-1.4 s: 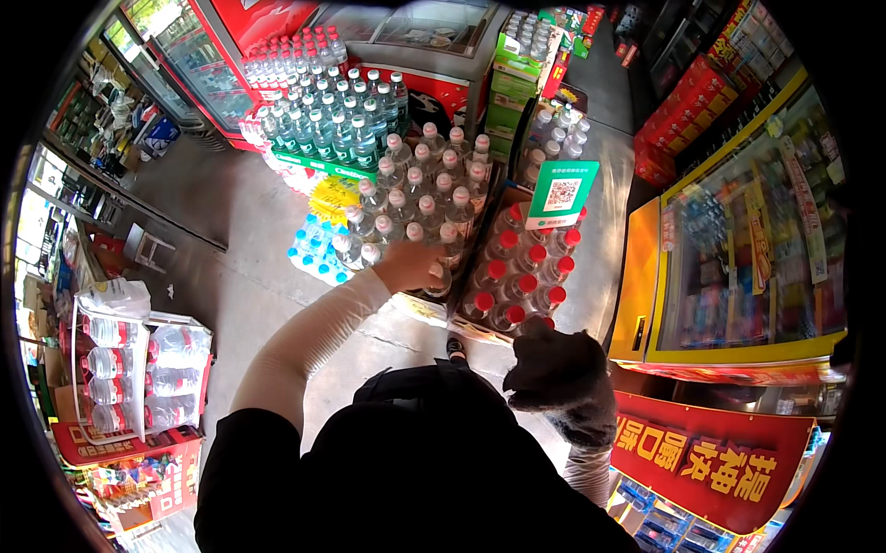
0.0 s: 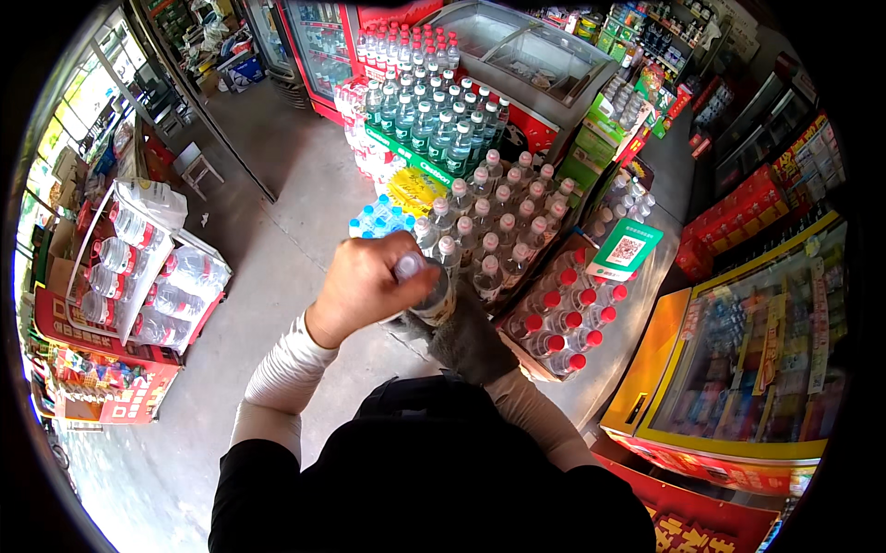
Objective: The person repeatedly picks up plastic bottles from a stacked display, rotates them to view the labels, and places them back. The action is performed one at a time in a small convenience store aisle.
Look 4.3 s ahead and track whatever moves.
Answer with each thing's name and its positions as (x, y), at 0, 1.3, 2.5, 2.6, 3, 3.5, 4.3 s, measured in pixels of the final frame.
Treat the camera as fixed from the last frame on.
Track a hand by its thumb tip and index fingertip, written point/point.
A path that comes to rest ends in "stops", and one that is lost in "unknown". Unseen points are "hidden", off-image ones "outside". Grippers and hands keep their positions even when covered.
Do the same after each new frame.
dark grey cleaning cloth: (468, 339) (507, 362) (535, 388) (536, 390) (517, 371) (468, 280) (388, 351)
clear bottle with pale pink cap: (422, 283) (449, 297) (469, 273) (470, 273) (478, 265) stops
clear bottle with pale pink cap: hidden hidden hidden hidden (446, 258) (431, 251) (346, 318)
left hand: (426, 275)/(415, 266) (450, 297)/(444, 287) (473, 275)/(470, 262) (473, 278)/(473, 259) (450, 260)/(444, 244) (432, 250)/(418, 241) (357, 326)/(347, 306)
right hand: (423, 311)/(429, 284) (484, 360)/(482, 339) (507, 377)/(510, 366) (506, 376)/(510, 368) (501, 353)/(500, 347) (457, 261)/(445, 240) (361, 318)/(358, 308)

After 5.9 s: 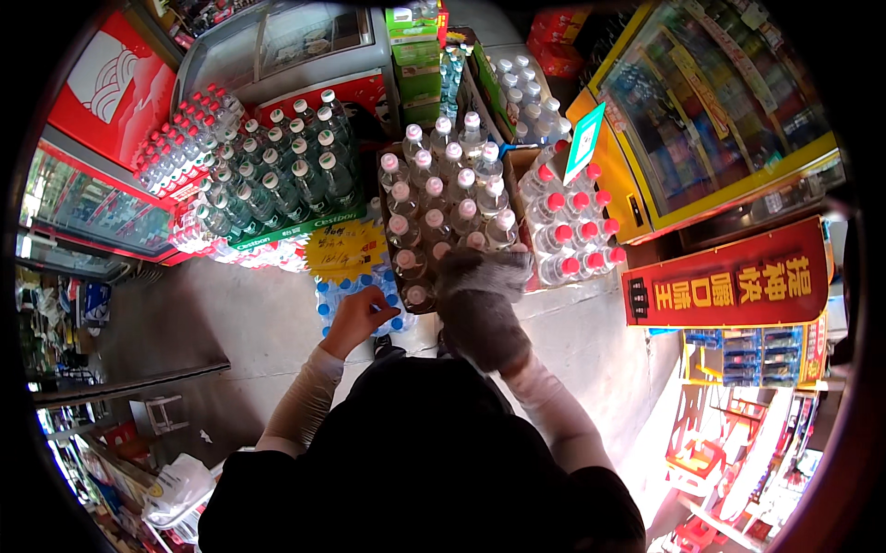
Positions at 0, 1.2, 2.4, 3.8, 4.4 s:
dark grey cleaning cloth: (482, 301) (437, 305) (459, 366) (512, 423) (502, 430)
clear bottle with pale pink cap: (417, 297) (417, 297) (424, 334) (418, 297) (419, 297)
left hand: (395, 311)/(383, 306) (307, 378)/(325, 358) (440, 335)/(415, 310) (431, 301)/(422, 281) (420, 252)/(405, 236)
right hand: (450, 317)/(444, 297) (403, 309)/(416, 295) (418, 323)/(450, 292) (484, 419)/(491, 414) (486, 418)/(505, 388)

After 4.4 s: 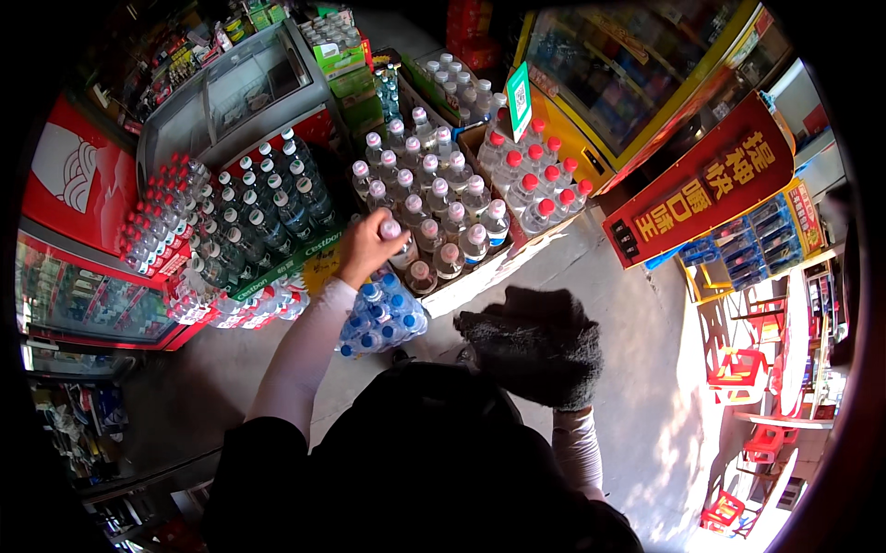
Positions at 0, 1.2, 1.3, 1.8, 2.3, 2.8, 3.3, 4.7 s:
dark grey cleaning cloth: (537, 346) (533, 324) (535, 294) (477, 339) (511, 324) (550, 370) (540, 377) (504, 350)
clear bottle with pale pink cap: (396, 241) (446, 280) (465, 303) (441, 328) (360, 268) (400, 244) hidden (397, 251)
clear bottle with pale pink cap: (429, 234) (429, 234) (429, 234) (429, 234) (429, 234) (429, 234) (429, 233) (453, 318)
left hand: (408, 235)/(390, 226) (455, 291)/(456, 255) (467, 322)/(477, 274) (451, 357)/(457, 303) (358, 266)/(353, 241) (405, 241)/(402, 225) (437, 238)/(427, 212) (460, 326)/(451, 303)
right hand: (519, 341)/(525, 304) (497, 308)/(509, 289) (498, 298)/(502, 273) (424, 325)/(426, 288) (479, 354)/(481, 311) (536, 358)/(550, 340) (514, 360)/(515, 334) (452, 354)/(458, 312)

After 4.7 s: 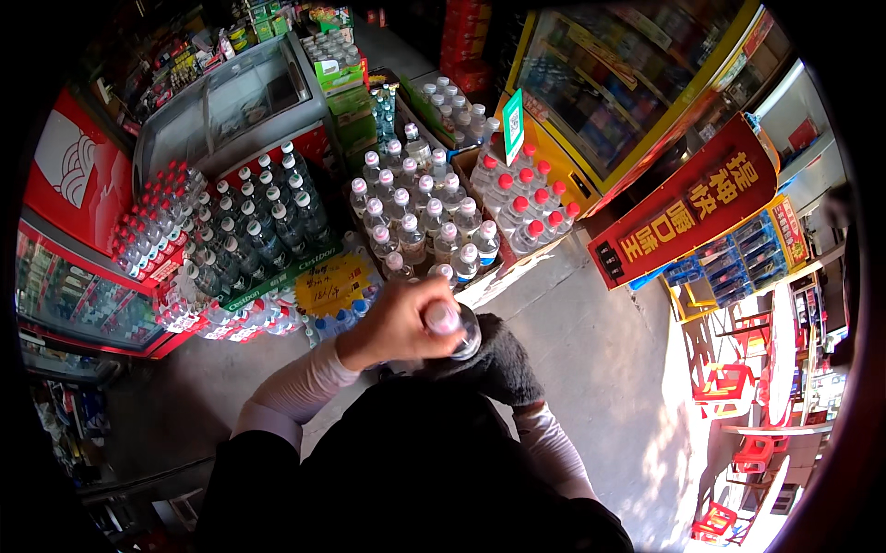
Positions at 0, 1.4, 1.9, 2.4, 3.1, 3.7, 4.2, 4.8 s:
dark grey cleaning cloth: (496, 362) (567, 376) (565, 378) (553, 367) (534, 365) (486, 312) (505, 359) (483, 323)
clear bottle with pale pink cap: (451, 328) (435, 215) (428, 232) (419, 254) stops
clear bottle with pale pink cap: (446, 241) (446, 241) (446, 241) (446, 241) (452, 232) (473, 251) (463, 318) (393, 309)
left hand: (457, 336)/(449, 314) (434, 197)/(422, 185) (434, 216)/(425, 204) (424, 259)/(420, 240) (456, 233)/(444, 223) (475, 250)/(457, 244) (467, 332)/(464, 310) (407, 328)/(412, 301)
right hand: (446, 365)/(451, 326) (550, 360)/(539, 354) (544, 373)/(533, 362) (531, 365)/(521, 352) (512, 378)/(516, 356) (442, 274)/(455, 235) (470, 367)/(477, 336) (443, 333)/(445, 288)

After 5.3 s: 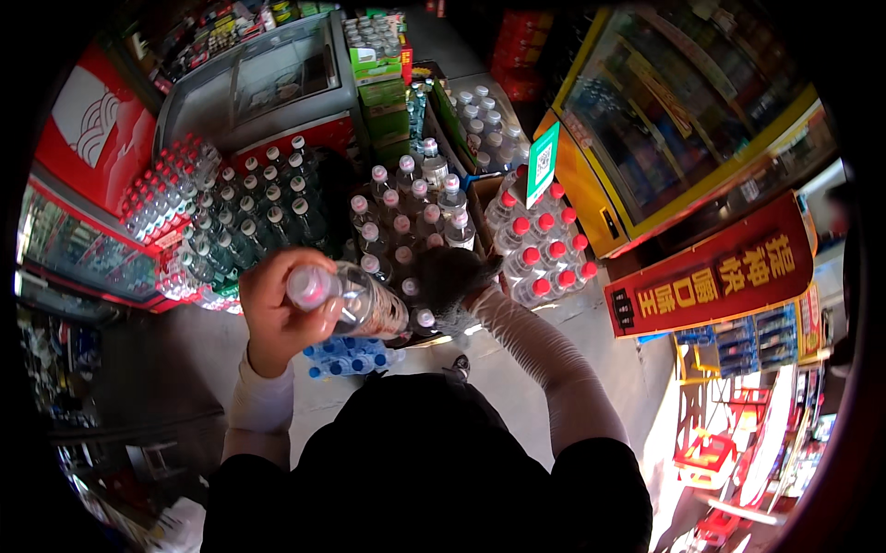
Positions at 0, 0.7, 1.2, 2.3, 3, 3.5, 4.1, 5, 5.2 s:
dark grey cleaning cloth: (454, 281) (492, 266) (638, 283) (510, 314) (536, 277) (632, 300) (551, 313) (417, 315) (470, 295)
clear bottle with pale pink cap: (353, 299) (446, 263) hidden hidden hidden hidden (433, 276) hidden hidden
clear bottle with pale pink cap: hidden hidden (473, 259) (503, 246) (503, 256) (473, 267) (464, 266) hidden hidden
clear bottle with pale pink cap: (372, 268) (372, 268) (372, 268) (372, 268) (372, 268) (372, 268) (370, 268) (336, 254) (331, 247)
left hand: (337, 297)/(322, 264) (455, 266)/(448, 249) (464, 270)/(455, 246) (479, 245)/(469, 226) (489, 271)/(499, 245) (479, 276)/(477, 259) (383, 274)/(371, 260) (324, 248)/(297, 243) (326, 235)/(301, 226)
right hand: (428, 280)/(428, 258) (481, 262)/(478, 241) (631, 267)/(637, 235) (485, 309)/(503, 266) (494, 280)/(510, 244) (605, 311)/(616, 278) (531, 328)/(535, 300) (378, 327)/(372, 287) (426, 307)/(434, 275)

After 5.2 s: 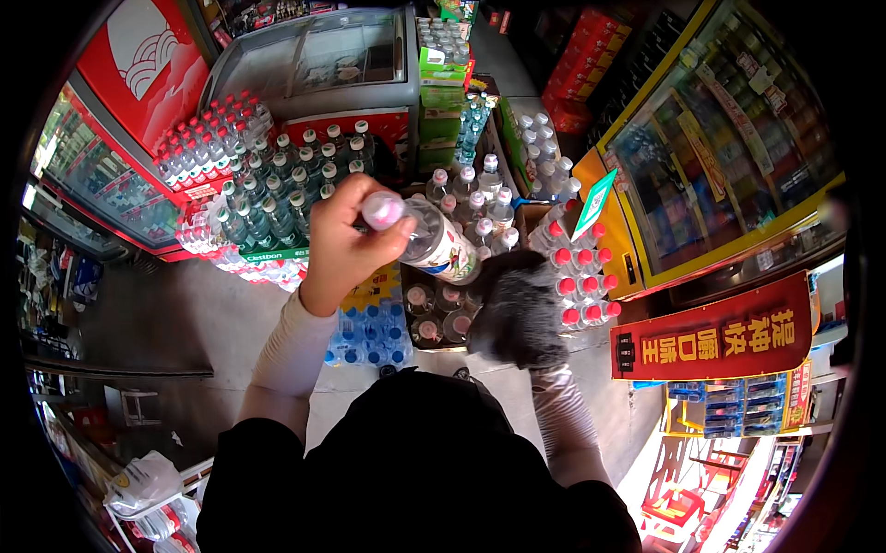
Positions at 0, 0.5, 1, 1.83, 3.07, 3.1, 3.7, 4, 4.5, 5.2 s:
dark grey cleaning cloth: (516, 310) (463, 280) (509, 263) (534, 243) (524, 338) (521, 338) (575, 329) (601, 302) (644, 348) (618, 399)
clear bottle with pale pink cap: (424, 238) (419, 261) (416, 265) hidden (430, 268) (430, 268) (430, 268) (430, 268) (430, 268) hidden
clear bottle with pale pink cap: (449, 264) (449, 264) (449, 264) (459, 249) (518, 243) (522, 244) (606, 230) (564, 231) (470, 234) (445, 260)
left hand: (412, 225)/(389, 210) (422, 258)/(422, 237) (425, 272)/(411, 256) (450, 286)/(439, 221) (514, 345)/(505, 233) (512, 349)/(511, 240) (530, 256)/(585, 124) (577, 234)/(565, 192) (479, 213)/(473, 191) (453, 268)/(450, 250)
right hand: (473, 313)/(486, 285) (441, 271)/(440, 243) (497, 260)/(490, 232) (479, 273)/(491, 223) (478, 316)/(520, 246) (476, 320)/(502, 253) (553, 289)/(583, 235) (554, 269)/(582, 222) (608, 322)/(631, 296) (601, 380)/(607, 378)

